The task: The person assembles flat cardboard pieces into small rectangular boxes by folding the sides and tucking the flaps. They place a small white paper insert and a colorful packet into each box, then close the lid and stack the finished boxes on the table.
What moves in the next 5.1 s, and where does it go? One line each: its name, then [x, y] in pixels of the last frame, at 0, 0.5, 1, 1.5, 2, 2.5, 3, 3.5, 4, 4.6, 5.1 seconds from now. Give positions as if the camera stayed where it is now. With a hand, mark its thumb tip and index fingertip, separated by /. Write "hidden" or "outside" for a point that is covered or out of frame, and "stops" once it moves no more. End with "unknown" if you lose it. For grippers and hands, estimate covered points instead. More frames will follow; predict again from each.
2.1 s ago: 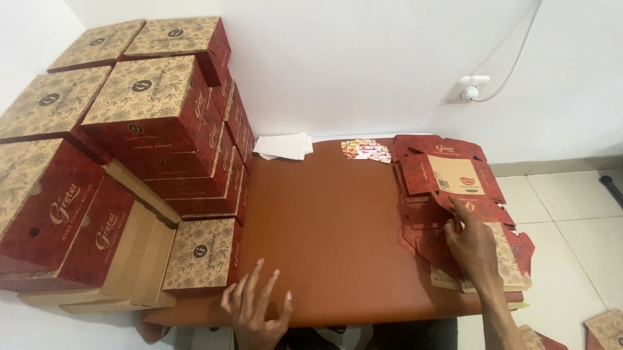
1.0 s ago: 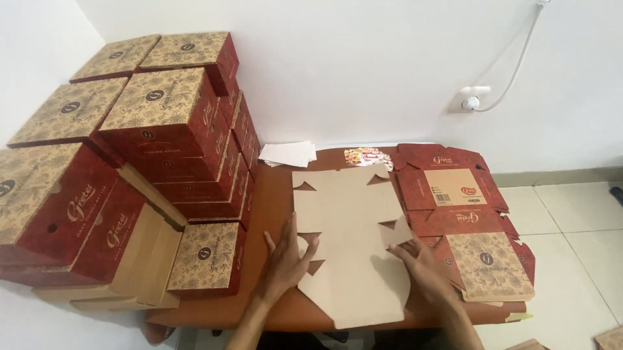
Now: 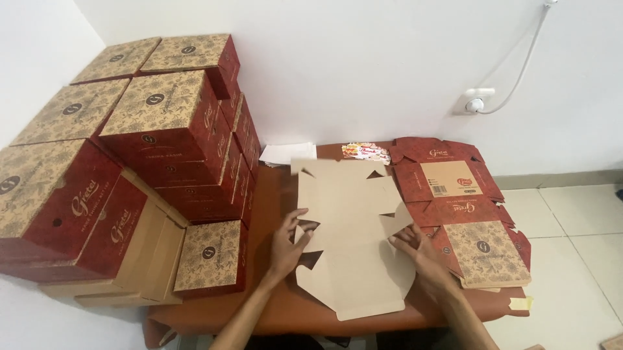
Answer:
red and tan cardboard box blank: [350, 236] [341, 178] [337, 201] [336, 203] [335, 202] [338, 182] stops
left hand: [311, 235]/[307, 210] [307, 181]/[296, 156] [319, 214]/[293, 185] [318, 200]/[293, 178] [305, 197]/[295, 175] [321, 206]/[289, 164] [325, 213]/[285, 181] [324, 213]/[328, 212] [317, 216]/[318, 213] [313, 223]/[314, 204] [333, 233]/[324, 223]
right hand: [391, 240]/[400, 217] [367, 196]/[388, 169] [366, 214]/[380, 181] [369, 205]/[375, 186] [373, 205]/[377, 194] [366, 203]/[365, 185] [360, 211]/[354, 200] [357, 216]/[349, 211] [354, 217]/[343, 214] [384, 212]/[368, 198] [358, 234]/[362, 218]

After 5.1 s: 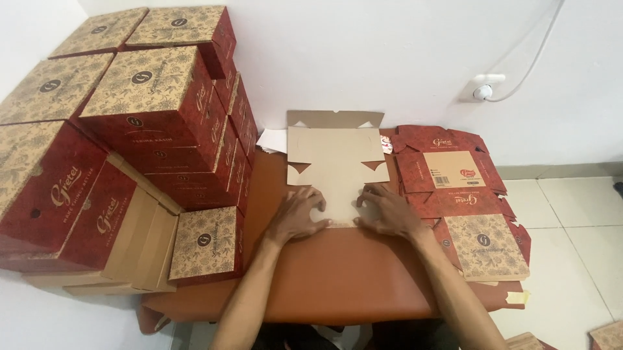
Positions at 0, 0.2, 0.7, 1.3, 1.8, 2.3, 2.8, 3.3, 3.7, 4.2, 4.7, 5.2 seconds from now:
red and tan cardboard box blank: [337, 171] [337, 171] [336, 170] [335, 170] [335, 170] [334, 172] [336, 168] [336, 170] [342, 171] [340, 175] [333, 181] [333, 185]
left hand: [330, 224]/[321, 213] [338, 224]/[323, 212] [319, 198]/[294, 177] [320, 196]/[325, 183] [320, 199]/[328, 173] [308, 187]/[305, 175] [324, 229]/[319, 224] [309, 183]/[296, 178] [316, 193]/[292, 160] [312, 190]/[299, 170] [316, 201]/[299, 177] [306, 186]/[280, 163]
right hand: [356, 225]/[360, 208] [346, 221]/[359, 205] [362, 196]/[377, 175] [364, 190]/[350, 180] [360, 183]/[344, 172] [362, 184]/[352, 173] [361, 182]/[365, 179] [361, 183]/[368, 180] [381, 169]/[387, 171] [367, 184]/[392, 149] [348, 199]/[364, 186] [352, 199]/[359, 174]

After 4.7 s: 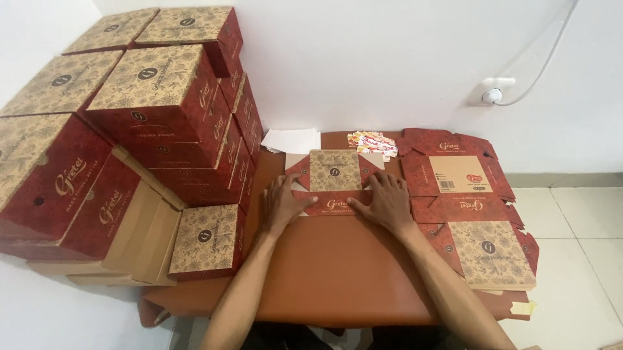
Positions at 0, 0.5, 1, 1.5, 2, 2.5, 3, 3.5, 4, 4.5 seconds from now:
red and tan cardboard box blank: [335, 183] [335, 187] [338, 183] [337, 189] [338, 194] [329, 213] [335, 230] [335, 212] stops
left hand: [317, 201]/[301, 178] [307, 186]/[283, 163] [304, 185]/[292, 174] [292, 199]/[299, 195] [331, 206]/[332, 204] [330, 214]/[317, 202] [317, 223]/[340, 207] [338, 215]/[342, 206] [350, 238]/[352, 218] [350, 238]/[353, 218]
right hand: [349, 201]/[366, 188] [354, 202]/[361, 176] [360, 190]/[372, 154] [383, 190]/[366, 194] [357, 196]/[349, 182] [339, 218]/[339, 213] [347, 195]/[349, 177] [368, 188]/[378, 158] [377, 177]/[399, 155] [382, 170]/[403, 153]

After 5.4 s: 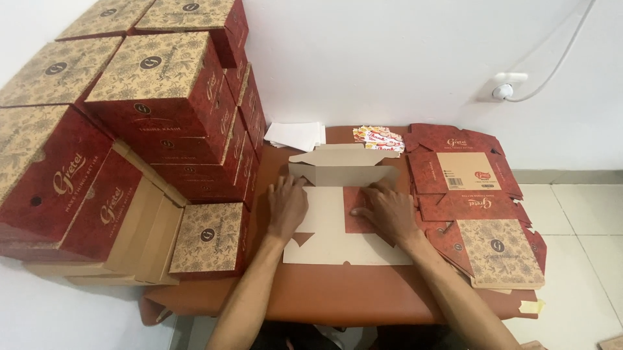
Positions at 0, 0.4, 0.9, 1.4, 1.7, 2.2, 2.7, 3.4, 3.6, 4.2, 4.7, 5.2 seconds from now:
red and tan cardboard box blank: [345, 208] [346, 208] [347, 209] [348, 209] [346, 208] [343, 209] [346, 211] [348, 222] [345, 224] [344, 220] [345, 222] [348, 237]
left hand: [301, 191]/[305, 182] [299, 174]/[305, 175] [335, 220]/[336, 204] [337, 217]/[332, 198] [306, 209]/[300, 204] [312, 217]/[314, 212] [329, 268]/[328, 225] [331, 281]/[330, 290] [317, 256]/[342, 236] [348, 272]/[343, 238] [348, 276]/[343, 243] [328, 335]/[336, 334]
right hand: [358, 213]/[362, 191] [358, 211]/[363, 192] [358, 219]/[359, 191] [352, 214]/[354, 182] [359, 204]/[356, 193] [362, 279]/[352, 227] [360, 277]/[357, 236] [375, 293]/[364, 282] [375, 260]/[372, 239] [363, 265]/[359, 240] [380, 272]/[399, 244] [410, 305]/[418, 283]

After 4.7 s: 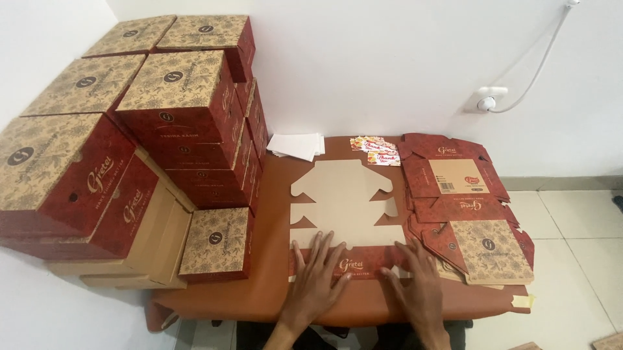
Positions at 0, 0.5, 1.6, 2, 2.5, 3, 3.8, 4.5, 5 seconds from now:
red and tan cardboard box blank: [346, 224] [349, 238] [346, 236] [345, 235] [340, 249] [353, 251] [361, 225] [349, 229] [345, 230]
left hand: [351, 274]/[344, 243] [333, 329]/[341, 327] [351, 313]/[337, 291] [345, 317]/[342, 291] [321, 327]/[335, 308] [321, 314]/[315, 286] [323, 278]/[335, 265] [298, 282]/[301, 277] [277, 299]/[297, 285]
right hand: [380, 270]/[397, 243] [410, 302]/[416, 280] [374, 302]/[379, 293] [371, 316]/[374, 294] [386, 239]/[399, 211] [403, 226]/[399, 220] [397, 278]/[407, 259] [385, 268]/[381, 268] [406, 243]/[403, 229]

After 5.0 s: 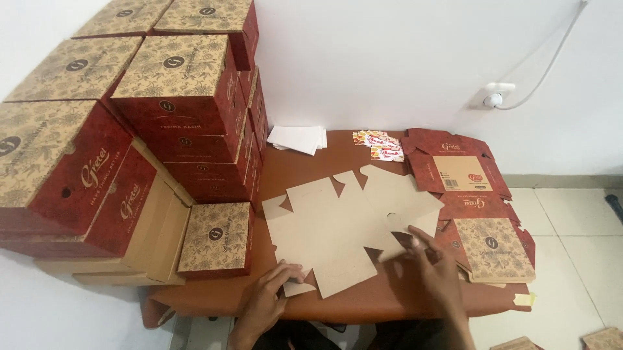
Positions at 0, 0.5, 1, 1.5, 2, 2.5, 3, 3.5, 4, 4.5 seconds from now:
red and tan cardboard box blank: [350, 227] [384, 218] [385, 221] [385, 224] [389, 223] [396, 219] [383, 213] [378, 211] [358, 212] [344, 252]
left hand: [280, 297]/[302, 283] [300, 271]/[312, 258] [313, 269]/[322, 264] [338, 243]/[343, 231] [346, 248]/[346, 235] [353, 250]/[355, 245] [353, 248]/[354, 233] [355, 250]/[355, 245] [350, 253]/[354, 248] [348, 300]/[334, 257]
right hand: [412, 242]/[409, 227] [436, 260]/[449, 239] [376, 263]/[368, 263] [358, 239]/[351, 238] [355, 250]/[352, 233] [423, 271]/[409, 267] [379, 243]/[377, 239] [368, 246]/[368, 247] [369, 248]/[356, 242] [398, 242]/[386, 234]

